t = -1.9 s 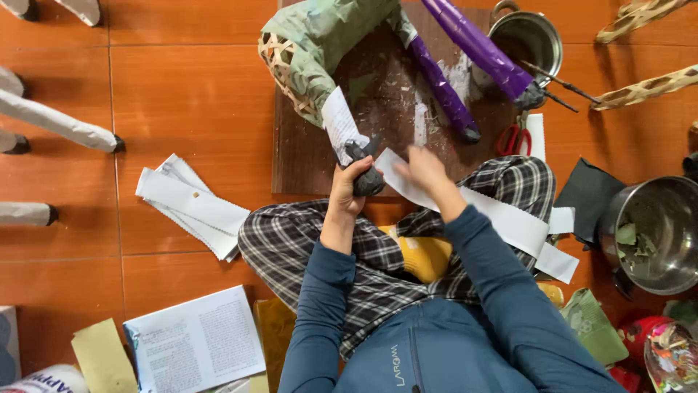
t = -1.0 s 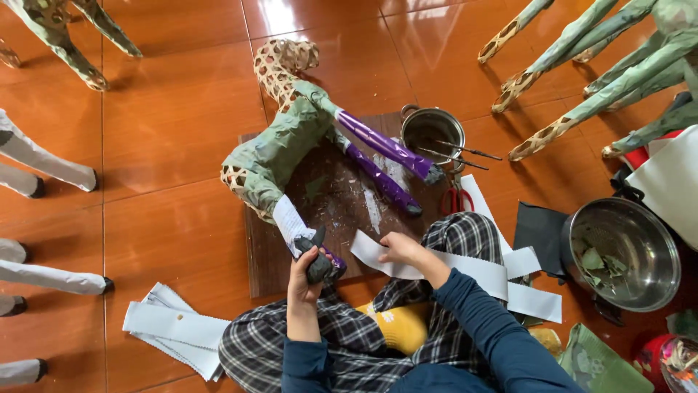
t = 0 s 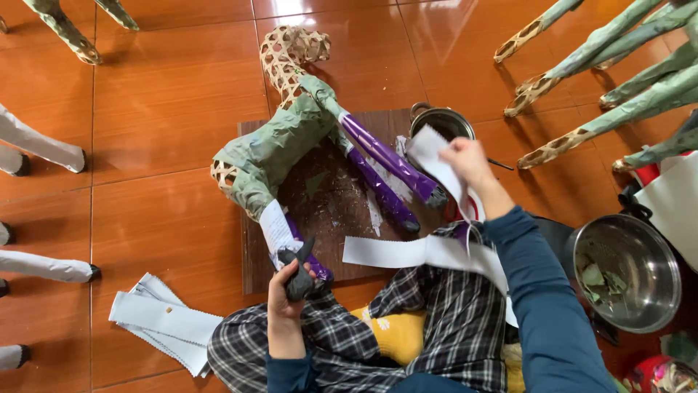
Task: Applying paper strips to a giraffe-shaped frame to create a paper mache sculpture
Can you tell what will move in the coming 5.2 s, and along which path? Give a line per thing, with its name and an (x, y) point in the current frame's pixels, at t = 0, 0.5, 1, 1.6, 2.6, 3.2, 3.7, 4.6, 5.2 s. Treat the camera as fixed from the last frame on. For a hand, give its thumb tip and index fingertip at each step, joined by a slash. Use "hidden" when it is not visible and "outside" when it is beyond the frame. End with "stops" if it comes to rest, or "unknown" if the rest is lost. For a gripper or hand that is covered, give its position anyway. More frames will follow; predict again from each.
woven bamboo animal frame with purple legs: (286, 140) (281, 141) (269, 134) (267, 141) (281, 138) (273, 146) (283, 139) (274, 142) (276, 147)
long purple and white paper strip: (460, 194) (438, 203) (394, 238) (374, 239) (383, 230) (380, 228) (382, 240) (311, 250) (343, 179)
left hand: (294, 260)/(296, 262) (295, 263)/(296, 263) (295, 238)/(299, 237) (251, 259)/(284, 242) (299, 253)/(267, 243) (337, 251)/(295, 236) (332, 251)/(311, 240) (296, 253)/(277, 240) (333, 220)/(326, 202)
right hand: (437, 154)/(443, 155) (410, 161)/(406, 150) (312, 248)/(297, 235) (302, 264)/(279, 253) (331, 240)/(332, 249) (329, 233)/(334, 248) (336, 254)/(333, 262) (294, 237)/(299, 231) (309, 259)/(311, 240)

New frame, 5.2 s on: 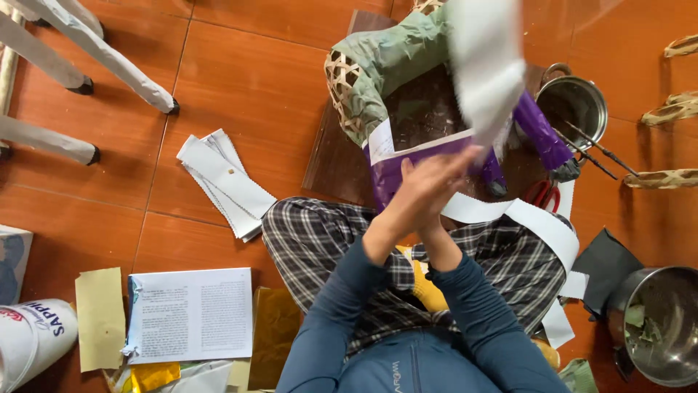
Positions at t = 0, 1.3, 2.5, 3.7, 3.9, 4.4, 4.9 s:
woven bamboo animal frame with purple legs: (406, 52) (419, 56) (400, 52) (397, 53) (399, 54) (397, 59) (392, 67)
long purple and white paper strip: (474, 126) (435, 159) (426, 139) (378, 176) (350, 162) (347, 164) (349, 172)
left hand: (450, 167)/(465, 147) (421, 199)/(393, 169) (407, 155)/(378, 125) (373, 167)/(330, 154) (317, 155)/(270, 154) (343, 172)/(336, 163) (348, 178)/(358, 210)
right hand: (381, 188)/(392, 171) (380, 152)/(393, 143) (414, 151)/(408, 171) (379, 134)/(374, 143) (374, 133)/(367, 155) (373, 130)/(367, 155) (369, 142)/(364, 151)

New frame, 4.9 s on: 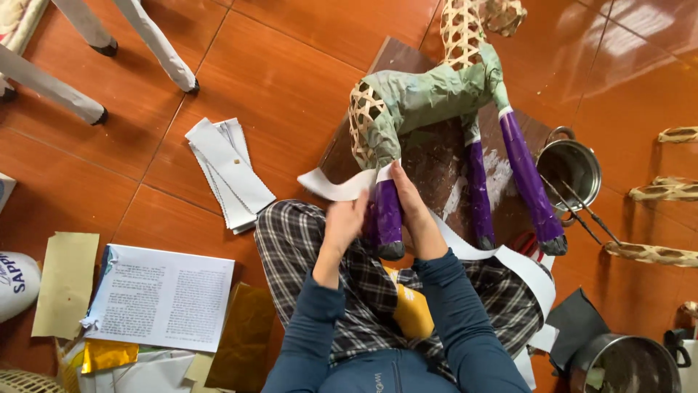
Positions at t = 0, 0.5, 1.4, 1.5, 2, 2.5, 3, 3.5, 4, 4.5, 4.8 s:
woven bamboo animal frame with purple legs: (428, 96) (431, 91) (432, 89) (433, 89) (434, 90) (434, 99) (450, 84) (453, 96) stops
long purple and white paper strip: (365, 183) (357, 154) (423, 163) (421, 167) (386, 193) (385, 189) (390, 174) (392, 179) (387, 177) (403, 188) (404, 188)
thin glue brush: (571, 212) (571, 212) (571, 212) (571, 212) (571, 212) (571, 212) (571, 212) (575, 207) (572, 194) (412, 173) (405, 179)
left hand: (365, 189)/(366, 222) (351, 143)/(332, 133) (401, 178)/(386, 164) (405, 180)/(386, 165) (406, 183)/(390, 187) (371, 148)/(376, 153) (380, 158)/(367, 143) (384, 157)/(375, 133) (366, 152)/(372, 142) (367, 156)/(376, 142) (348, 150)/(376, 133)
right hand: (392, 160)/(382, 167) (380, 169)/(405, 149) (427, 164)/(433, 172) (429, 166)/(434, 172) (387, 141)/(407, 130) (392, 140)/(400, 138) (565, 169)/(561, 165) (571, 232)/(574, 218) (579, 218)/(571, 214) (436, 212)/(425, 192) (434, 208)/(422, 192)

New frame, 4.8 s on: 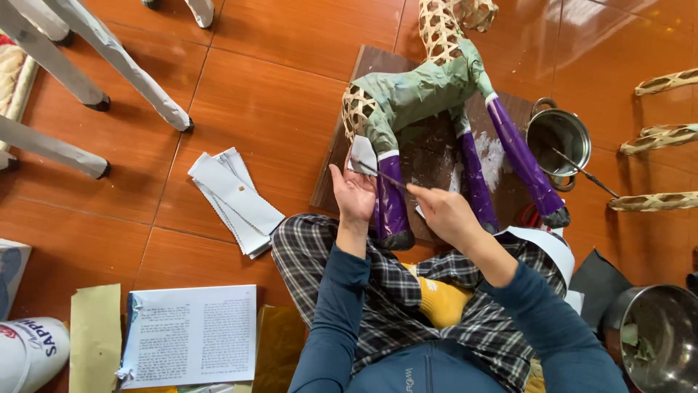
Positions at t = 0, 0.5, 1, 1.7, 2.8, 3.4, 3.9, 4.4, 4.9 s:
woven bamboo animal frame with purple legs: (412, 96) (412, 96) (412, 96) (414, 94) (413, 92) (404, 63) (284, 64) (270, 48) (270, 48)
long purple and white paper strip: (387, 186) (387, 181) (388, 182) (394, 194) (390, 187) (392, 128) (266, 167) (250, 160) (250, 160)
white paper strip with purple underside: (534, 237) (534, 237) (534, 237) (534, 237) (534, 237) (534, 237) (534, 237) (534, 237) (487, 269)
thin glue brush: (387, 178) (547, 144) (576, 174) stops
left hand: (328, 162)/(350, 141) (330, 163)/(357, 139) (340, 162)/(369, 137) (391, 164)/(387, 139) (374, 169)/(363, 168) (373, 207)/(363, 190) (303, 211)/(265, 186) (253, 230)/(220, 211) (376, 278)/(380, 271)
right hand: (419, 198)/(404, 185) (540, 152)/(534, 138) (431, 162)/(435, 147) (387, 150)/(391, 154) (373, 127)/(396, 116) (407, 174)/(393, 156) (351, 213)/(353, 168) (361, 220)/(357, 181) (502, 252)/(499, 244)

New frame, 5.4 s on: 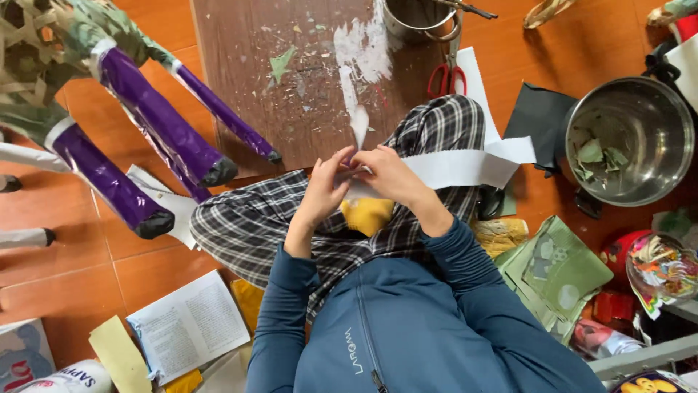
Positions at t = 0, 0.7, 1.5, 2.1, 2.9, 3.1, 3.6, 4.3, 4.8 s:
white paper strip with purple underside: (431, 170) (401, 185) (395, 179) (365, 188) (345, 157) (329, 91) (319, 107) (320, 104) (315, 103)
short white paper strip: hidden hidden hidden (347, 175) (345, 182) (335, 130) (329, 167) (326, 162) (326, 162)
thin glue brush: (464, 7) (464, 7) (464, 7) (464, 7) (464, 7) (464, 7) outside outside (389, 39)
left hand: (348, 182)/(350, 147) (356, 182)/(353, 182) (343, 192)/(350, 189) (325, 146)/(357, 162) (342, 144)/(328, 122) (335, 132)/(320, 109) (321, 121)/(302, 112) (317, 131)/(302, 125) (311, 128)/(313, 129)
right hand: (361, 176)/(357, 167) (364, 177)/(366, 176) (362, 159)/(367, 166) (310, 303)/(328, 285) (327, 131)/(333, 129) (316, 29)/(316, 32) outside (442, 25)/(442, 14) (400, 53)/(389, 51)

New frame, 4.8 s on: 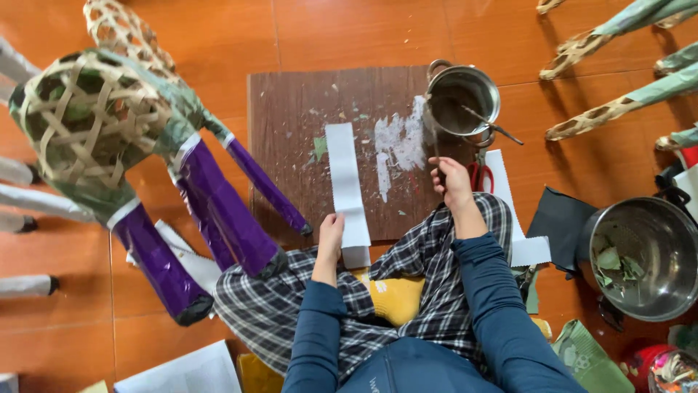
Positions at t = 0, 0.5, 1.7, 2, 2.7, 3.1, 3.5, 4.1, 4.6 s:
white paper strip with purple underside: (346, 183) (342, 186) (346, 170) (344, 176) (350, 186) (342, 201) (365, 257) (281, 365) (171, 227)
thin glue brush: (436, 153) (340, 155) (380, 243) (347, 160) (422, 141) (481, 181) stops
left hand: (344, 214)/(345, 214) (355, 225)/(345, 221) (343, 204)/(345, 205) (345, 210)/(347, 207) (348, 217)/(348, 217) (354, 226)/(345, 218) (342, 272)/(349, 236) (219, 377)/(214, 364) (118, 265)/(121, 262)
right hand: (442, 161)/(431, 158) (367, 173)/(357, 162) (411, 268)/(401, 253) (371, 186)/(363, 170) (415, 146)/(418, 140) (473, 156)/(453, 151) (388, 283)/(384, 269) (350, 360)/(331, 340) (182, 186)/(183, 181)

